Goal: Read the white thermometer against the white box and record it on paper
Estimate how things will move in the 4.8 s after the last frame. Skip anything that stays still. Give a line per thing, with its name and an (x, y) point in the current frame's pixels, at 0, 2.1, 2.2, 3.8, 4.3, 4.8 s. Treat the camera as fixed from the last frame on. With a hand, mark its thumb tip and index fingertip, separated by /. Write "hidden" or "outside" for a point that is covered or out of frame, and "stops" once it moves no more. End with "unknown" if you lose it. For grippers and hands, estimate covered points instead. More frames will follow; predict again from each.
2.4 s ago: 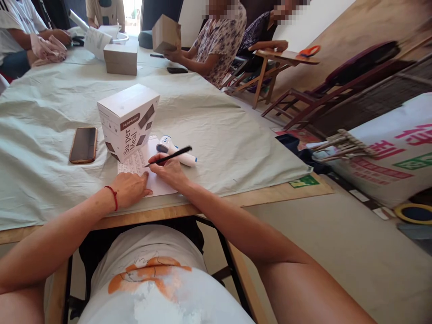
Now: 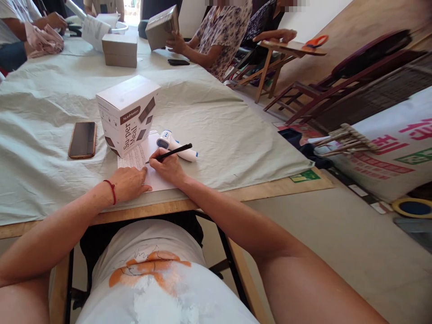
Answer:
white Super Meal box: (128, 114) (126, 112) (123, 113) (125, 122) stops
white and blue infrared thermometer: (175, 145) (175, 145) (175, 145) hidden (159, 122) (171, 131)
black pen: (169, 153) (159, 168) (166, 179) stops
left hand: (149, 186)/(141, 175) (127, 144)/(109, 118) (120, 138)/(105, 119) (130, 145)/(121, 129) (130, 146)/(120, 131) (129, 148)/(115, 131)
right hand: (151, 161)/(152, 162) (147, 178)/(144, 160) (153, 162)/(152, 151) unknown

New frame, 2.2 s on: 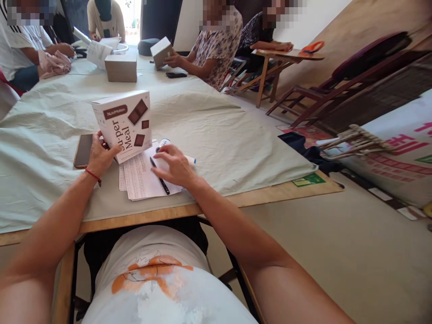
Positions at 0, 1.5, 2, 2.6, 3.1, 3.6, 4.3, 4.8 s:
white Super Meal box: (124, 126) (126, 134) (127, 135) (129, 135) (132, 137) (131, 133) (130, 127) (130, 127)
white and blue infrared thermometer: (175, 152) hidden (156, 134) (168, 141) (170, 157) (181, 162) stops
black pen: (160, 176) (160, 176) (160, 176) (160, 176) (160, 176) (159, 185) (168, 157) (170, 158)
left hand: (122, 148)/(108, 131) (131, 154)/(123, 140) (131, 155)/(122, 141) (130, 157)/(117, 142) (128, 156)/(117, 141) unknown

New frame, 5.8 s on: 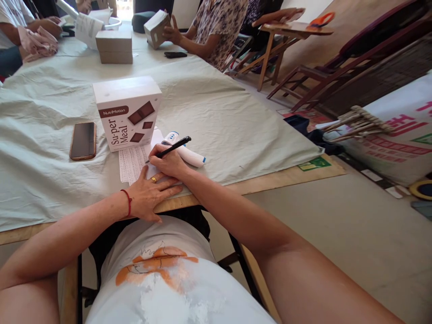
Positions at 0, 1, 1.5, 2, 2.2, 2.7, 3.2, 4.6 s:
black pen: (169, 148) (170, 149) (170, 149) (171, 148) (171, 148) (170, 149) (172, 147) (158, 172)
left hand: (161, 222)/(182, 189) (161, 222)/(181, 188) (161, 222)/(181, 187) (162, 222)/(182, 187) (162, 221)/(182, 188) (162, 222)/(182, 188) (161, 222)/(182, 187) (116, 151)/(107, 137)

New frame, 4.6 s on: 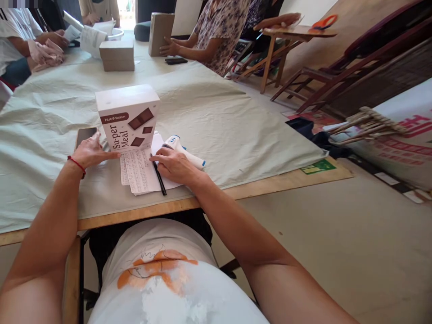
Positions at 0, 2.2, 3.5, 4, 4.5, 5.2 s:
white and blue infrared thermometer: (183, 152) (185, 118) (148, 154) (173, 142) (169, 142) (179, 155)
black pen: (159, 176) hidden (112, 170) stops
right hand: (158, 164)/(147, 162) (186, 108)/(173, 120) (143, 150)/(147, 161) (158, 146)/(163, 150) (162, 153)/(168, 142) (144, 166)/(135, 164)

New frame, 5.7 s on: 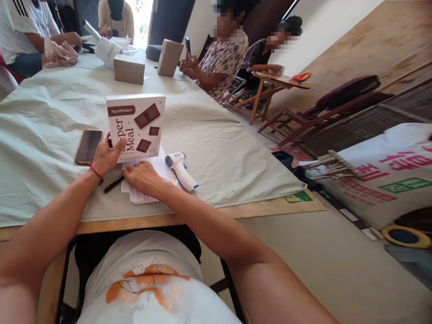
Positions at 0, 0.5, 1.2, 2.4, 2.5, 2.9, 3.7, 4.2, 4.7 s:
black pen: (116, 183) (172, 172) (176, 170) (174, 172) (174, 172) (174, 171) (178, 170) (175, 171) (162, 179)
left hand: (129, 139)/(119, 136) (135, 155)/(113, 122) (143, 173)/(114, 130) (141, 178)/(112, 132) (142, 178)/(112, 132) (141, 177)/(113, 131) (140, 177)/(113, 132) (140, 177)/(113, 131) (133, 154)/(108, 123)
right hand: (130, 174)/(127, 179) (162, 168)/(154, 167) (154, 174)/(155, 176) (154, 175)/(154, 176) (154, 176)/(154, 176) (154, 175)/(154, 176) (155, 174)/(157, 177) (155, 175)/(156, 177) (166, 174)/(153, 159)

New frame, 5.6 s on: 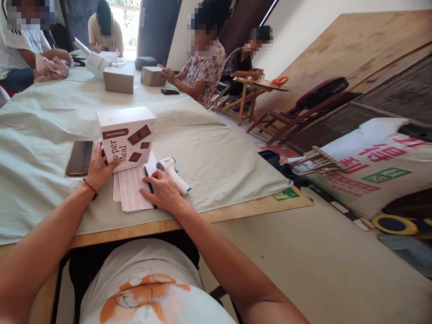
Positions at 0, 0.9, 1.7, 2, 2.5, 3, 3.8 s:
white Super Meal box: (126, 139) (129, 147) (127, 146) (128, 147) (129, 147) (128, 147) (126, 143)
white and blue infrared thermometer: (173, 174) (169, 169) (166, 152) (148, 154) (148, 156) (152, 159) (184, 154)
black pen: (150, 185) (115, 183) (115, 183) (115, 183) (115, 183) (115, 183) hidden
left hand: (122, 159)/(109, 141) (124, 170)/(120, 154) (124, 168)/(121, 153) (125, 169)/(121, 153) (125, 170)/(122, 153) (124, 169)/(122, 152) (123, 169)/(121, 156)
right hand: (141, 188)/(141, 181) (167, 176)/(174, 163) (157, 158)/(155, 161) (141, 157)/(141, 164) (143, 158)/(142, 164) (147, 162)/(144, 167) (179, 149)/(173, 156)

